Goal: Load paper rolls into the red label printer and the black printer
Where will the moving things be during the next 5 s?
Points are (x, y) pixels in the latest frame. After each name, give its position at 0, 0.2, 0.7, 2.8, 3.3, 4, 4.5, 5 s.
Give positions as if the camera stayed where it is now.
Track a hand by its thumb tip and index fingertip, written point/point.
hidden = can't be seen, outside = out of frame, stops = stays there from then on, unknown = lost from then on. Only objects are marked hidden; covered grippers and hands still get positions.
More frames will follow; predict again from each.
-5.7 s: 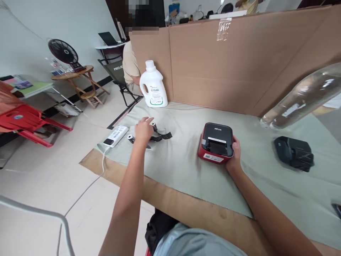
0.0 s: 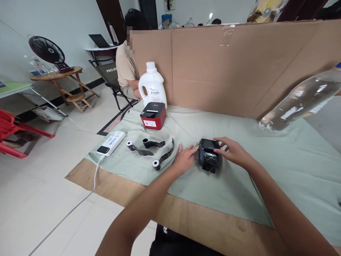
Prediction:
black paper roll with glossy tail: (156, 164) (156, 164) (156, 164) (199, 131) (211, 147) (210, 145) (210, 146) hidden
thick black paper roll: hidden (210, 148) (209, 146) (125, 160) stops
right hand: (215, 147)/(213, 141) (218, 131)/(216, 138) (212, 149)/(210, 145) (202, 131)/(204, 130) (213, 146)/(215, 143) (213, 144)/(210, 144) (217, 140)/(214, 135) (212, 147)/(208, 141)

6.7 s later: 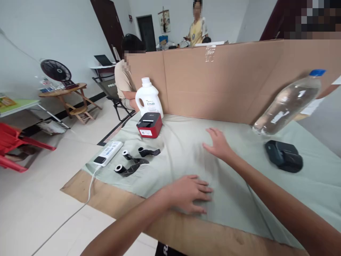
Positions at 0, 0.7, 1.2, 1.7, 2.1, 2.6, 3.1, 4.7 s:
red and black label printer: (150, 125) (152, 124) (199, 136) (204, 145) (206, 147) (207, 149) (207, 148) (210, 153)
left hand: (205, 209)/(213, 199) (143, 123)/(142, 120) (189, 142)/(186, 132) (195, 152)/(192, 141) (196, 154)/(193, 143) (197, 158)/(195, 146) (198, 159)/(197, 153) (195, 160)/(196, 153)

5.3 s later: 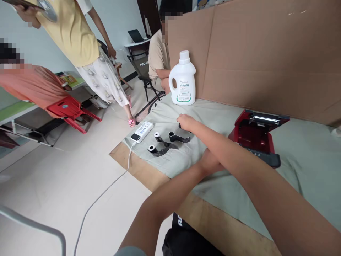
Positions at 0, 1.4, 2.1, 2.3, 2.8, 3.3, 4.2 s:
red and black label printer: (256, 141) (289, 146) (293, 148) (283, 144) (282, 141) (281, 140) (268, 150)
small black paper roll: (158, 137) (254, 142) (258, 147) hidden hidden hidden hidden
left hand: (235, 159)/(236, 144) (245, 163)/(254, 159) (247, 166)/(255, 167) (246, 163)/(255, 164) (251, 162)/(245, 141) (249, 162)/(244, 141) (180, 125)/(183, 124)
right hand: (182, 123)/(179, 124) (257, 144)/(250, 138) (282, 135)/(277, 134) (272, 151)/(275, 132) (270, 151)/(277, 133) (270, 151)/(270, 135) (276, 149)/(270, 138)

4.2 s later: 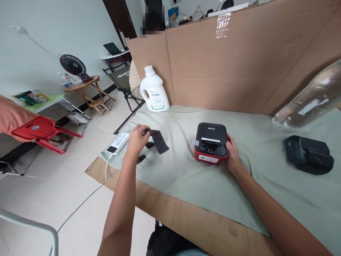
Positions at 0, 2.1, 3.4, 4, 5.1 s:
red and black label printer: (211, 143) (151, 116) (152, 120) stops
black portable printer: (309, 154) (309, 154) (303, 150) (213, 143) (209, 146)
black paper roll with matte tail: (146, 132) (147, 150) stops
left hand: (149, 132)/(153, 130) (143, 115)/(145, 111) (154, 142)/(154, 129) (202, 151)/(204, 137) (193, 151)/(202, 140)

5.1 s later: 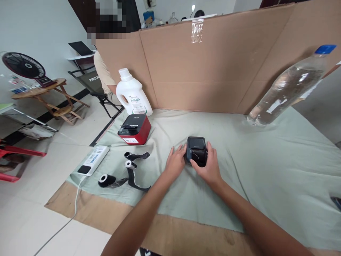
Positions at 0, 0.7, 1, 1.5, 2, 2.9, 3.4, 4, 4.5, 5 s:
black portable printer: (197, 151) (196, 153) (195, 151) (190, 154) (188, 154) (183, 153) (187, 153) (189, 156) (192, 149) (191, 147)
black paper roll with glossy tail: hidden (197, 146) (196, 143) (191, 133) (102, 144) (108, 155) (111, 158) stops
black paper roll with matte tail: (129, 166) (129, 166) (129, 166) (129, 166) hidden hidden (129, 165) (185, 127) (198, 139) (197, 141)
left hand: (181, 158)/(189, 145) (188, 152)/(189, 144) stops
right hand: (192, 159)/(208, 141) (203, 147)/(206, 134) (202, 141)/(199, 141) (192, 134)/(193, 131) (109, 144)/(102, 139) (84, 171)/(92, 172) (126, 165)/(131, 164) (184, 135)/(187, 128) (202, 140)/(197, 137) (199, 140)/(195, 137)

